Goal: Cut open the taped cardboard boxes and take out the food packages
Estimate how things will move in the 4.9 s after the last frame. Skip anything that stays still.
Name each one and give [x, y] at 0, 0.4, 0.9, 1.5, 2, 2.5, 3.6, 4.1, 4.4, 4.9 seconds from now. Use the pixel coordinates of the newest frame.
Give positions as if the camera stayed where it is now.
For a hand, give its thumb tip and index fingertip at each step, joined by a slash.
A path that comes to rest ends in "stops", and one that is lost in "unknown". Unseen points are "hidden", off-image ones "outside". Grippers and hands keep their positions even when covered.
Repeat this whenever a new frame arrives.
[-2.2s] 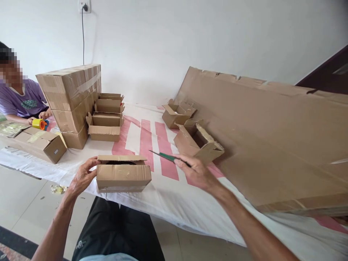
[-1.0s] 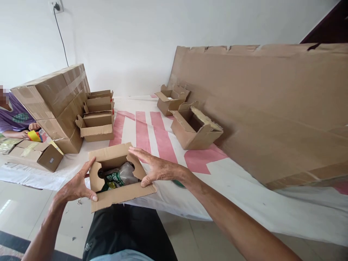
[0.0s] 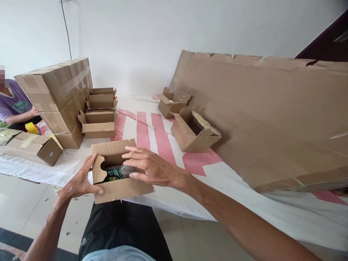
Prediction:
small brown cardboard box: [120, 173] [120, 172] [117, 172] [118, 174] [118, 174] [117, 174] [123, 178] stops
green and clear food package: [116, 173] [116, 173] [115, 173] [116, 174] [116, 174] [115, 174] hidden [123, 145] [110, 145] [118, 128]
right hand: [131, 173]/[123, 166] [142, 162]/[143, 167] [128, 172]/[128, 168] [128, 173]/[125, 169] [125, 176]/[124, 172] [124, 172]/[124, 173] unknown

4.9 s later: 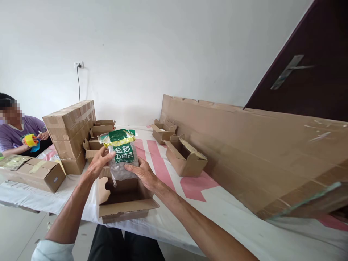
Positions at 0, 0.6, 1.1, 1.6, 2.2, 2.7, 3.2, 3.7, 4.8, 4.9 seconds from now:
green and clear food package: [120, 153] [119, 145] [120, 150] [116, 152] [112, 153] [111, 149] [104, 141] [115, 145] [113, 152] [113, 152]
left hand: [114, 150]/[117, 147] [120, 165]/[116, 159] [118, 172]/[116, 168] [114, 169]/[113, 165] [110, 169]/[110, 167] [109, 164]/[109, 160] [105, 155]/[104, 152] [114, 159]/[113, 155] [113, 161]/[111, 160] [112, 160]/[111, 160]
right hand: [124, 166]/[125, 159] [127, 156]/[127, 152] [125, 150]/[124, 149] [123, 147]/[121, 150] [122, 145]/[117, 148] [122, 150]/[118, 154] [133, 178]/[140, 175] [122, 152]/[118, 145] [116, 156]/[115, 154] [116, 155]/[114, 153]

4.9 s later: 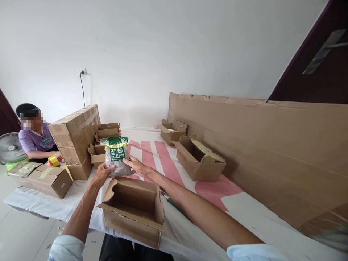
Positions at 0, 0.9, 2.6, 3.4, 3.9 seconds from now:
green and clear food package: [117, 157] [114, 147] [113, 164] [113, 162] [111, 158]
left hand: [117, 166]/[116, 165] [113, 161]/[113, 157] [104, 164]/[104, 162] [113, 173]/[116, 165] [107, 163]/[114, 159]
right hand: [120, 161]/[119, 158] [119, 159]/[118, 150] [159, 180]/[145, 185] [152, 185]/[143, 189] [152, 183]/[144, 189]

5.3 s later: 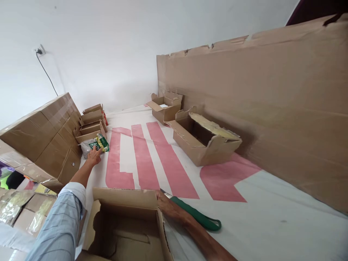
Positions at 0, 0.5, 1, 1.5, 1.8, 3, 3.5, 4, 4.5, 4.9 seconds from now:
small brown cardboard box: [126, 228] [128, 242] [124, 228] [92, 159] [91, 150] [89, 160] stops
green utility knife: [194, 213] [194, 213] [194, 213] [194, 213] [194, 213] [178, 214] [184, 213] [172, 213] [136, 215] [136, 220]
small brown cardboard box: [41, 215] [41, 215] [41, 215] [41, 215] [41, 215] [41, 215] [83, 246] outside outside outside
left hand: [97, 157]/[102, 151] [102, 154]/[104, 149] outside/[123, 256] [91, 171]/[94, 168] [87, 158]/[89, 156] [45, 248]/[61, 195] [101, 243]/[96, 201] [68, 228]/[76, 211] [69, 242]/[73, 225] [65, 252]/[70, 235]
right hand: [141, 198]/[133, 200] [141, 198]/[136, 203] [144, 197]/[138, 199] [146, 189]/[136, 186] [145, 190]/[136, 190] [172, 215]/[171, 202] [184, 215]/[185, 210] [170, 215]/[169, 209] [141, 222]/[141, 217] [141, 228]/[141, 223]

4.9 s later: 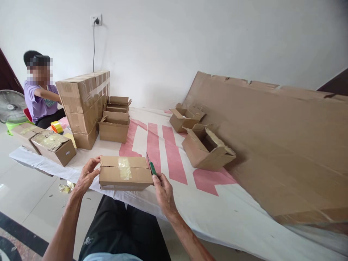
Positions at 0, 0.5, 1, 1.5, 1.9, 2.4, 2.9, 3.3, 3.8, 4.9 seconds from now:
green utility knife: [152, 168] [151, 166] [137, 160] [131, 160] [130, 159] [126, 157] [145, 160] [166, 172] [175, 183] [175, 183]
left hand: [103, 167]/[101, 164] [103, 165]/[101, 164] [107, 169]/[105, 161] [107, 170]/[111, 168] [107, 170]/[111, 167] [111, 169]/[111, 165] [110, 169]/[110, 167] [113, 172]/[113, 163] [110, 174]/[113, 166] [114, 181]/[114, 155]
right hand: [154, 174]/[150, 176] [152, 171]/[149, 175] [141, 161]/[138, 163] [134, 160]/[137, 168] [133, 158]/[141, 167] [129, 154]/[141, 159] [147, 156]/[162, 160] [167, 174]/[168, 174] [150, 169]/[147, 161] [142, 188]/[141, 176]

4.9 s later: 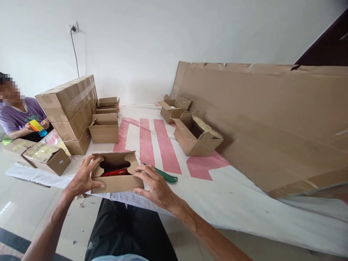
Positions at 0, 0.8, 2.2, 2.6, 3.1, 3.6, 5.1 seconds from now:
small brown cardboard box: [116, 173] [116, 170] [117, 171] [122, 168] [130, 175] [130, 178] [130, 178]
red food package: [115, 172] [115, 172] [116, 173] [121, 160] [127, 137] [120, 138] [116, 132]
left hand: [106, 185]/[104, 160] [107, 185]/[102, 154] [104, 172]/[99, 153] [110, 175]/[102, 153] [117, 180]/[116, 167] [107, 136]/[110, 133] [105, 124]/[106, 129]
right hand: [134, 187]/[131, 177] [129, 171]/[131, 157] [130, 165]/[132, 171] [136, 148]/[136, 152] [147, 134]/[146, 136] [138, 141]/[134, 142] [124, 131]/[120, 132]

